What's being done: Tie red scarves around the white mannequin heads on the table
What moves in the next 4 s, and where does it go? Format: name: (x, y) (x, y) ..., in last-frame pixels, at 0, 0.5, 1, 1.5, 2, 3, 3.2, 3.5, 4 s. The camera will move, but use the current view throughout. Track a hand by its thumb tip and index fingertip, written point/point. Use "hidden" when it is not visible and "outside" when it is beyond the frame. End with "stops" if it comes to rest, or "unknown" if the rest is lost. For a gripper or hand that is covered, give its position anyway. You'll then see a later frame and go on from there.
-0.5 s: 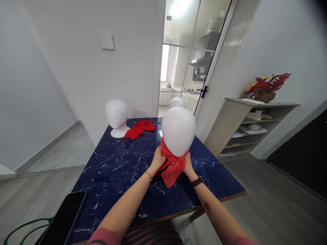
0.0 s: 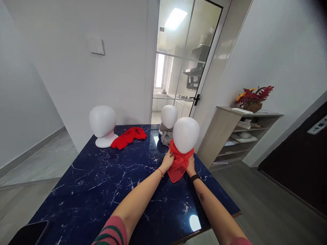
white mannequin head: (185, 135) (181, 129) stops
left hand: (174, 155)/(175, 149) (176, 161)/(173, 156) (138, 176)/(142, 172) (128, 176)/(131, 173) (128, 176)/(131, 174) (124, 177)/(127, 172) (115, 166)/(115, 159) (104, 148)/(100, 145) (112, 137)/(103, 135)
right hand: (182, 157)/(188, 149) (183, 150)/(186, 145) (155, 173)/(156, 169) (131, 176)/(128, 177) (131, 176)/(126, 177) (130, 181)/(126, 179) (127, 184)/(123, 185) (124, 191)/(120, 192) (124, 177)/(119, 174)

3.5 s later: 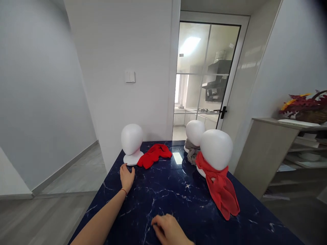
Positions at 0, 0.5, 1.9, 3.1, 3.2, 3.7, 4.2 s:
white mannequin head: (132, 142) (133, 141) hidden (147, 170) stops
bright red scarf: (154, 154) (154, 154) (185, 187) (184, 183) (200, 195) (201, 194) (192, 194)
left hand: (132, 167)/(128, 163) (138, 155)/(130, 152) unknown
right hand: (156, 227)/(151, 227) (154, 206)/(148, 200) (207, 180)/(204, 179) (190, 190)/(184, 180) (183, 189)/(175, 182) (184, 184)/(182, 181) (196, 181)/(193, 181)

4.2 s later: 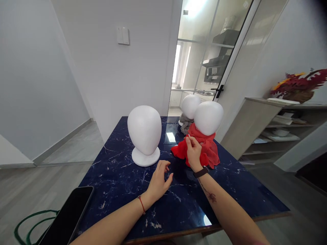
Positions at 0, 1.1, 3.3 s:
bright red scarf: (183, 150) (177, 155) (148, 141)
left hand: (171, 173)/(172, 167) (172, 174)/(172, 172) (76, 134)/(83, 140)
right hand: (188, 139)/(185, 140) (195, 140)/(191, 132) (199, 147)/(196, 147)

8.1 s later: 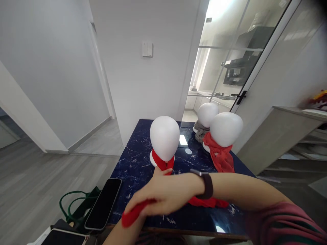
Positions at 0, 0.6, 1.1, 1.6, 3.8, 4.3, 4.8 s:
bright red scarf: (163, 165) (157, 174) (192, 144) (187, 99) (148, 184) (146, 192) (190, 120)
right hand: (143, 217)/(124, 222) (133, 228)/(114, 219) (259, 153)/(180, 126) (182, 101)/(182, 99) outside outside (219, 77)/(209, 94)

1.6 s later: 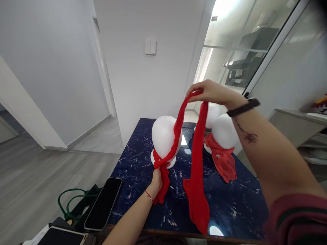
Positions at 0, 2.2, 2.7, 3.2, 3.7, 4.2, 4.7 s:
bright red scarf: (192, 99) (151, 186) (150, 194) (196, 121) (162, 134) (163, 171) (164, 170)
right hand: (187, 101)/(187, 99) outside outside (233, 77)/(220, 94) (165, 97)/(166, 97) (176, 108)/(175, 107) (229, 148)/(232, 156)

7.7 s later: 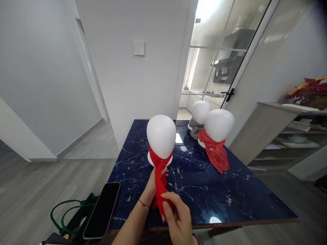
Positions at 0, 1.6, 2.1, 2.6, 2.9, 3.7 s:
left hand: (167, 173)/(165, 168) (162, 173)/(167, 171) (146, 167)/(146, 167) (156, 169)/(155, 168) (159, 167)/(159, 163) (160, 164)/(159, 163)
right hand: (165, 203)/(161, 197) (168, 167)/(166, 169) (166, 164)/(165, 164) stops

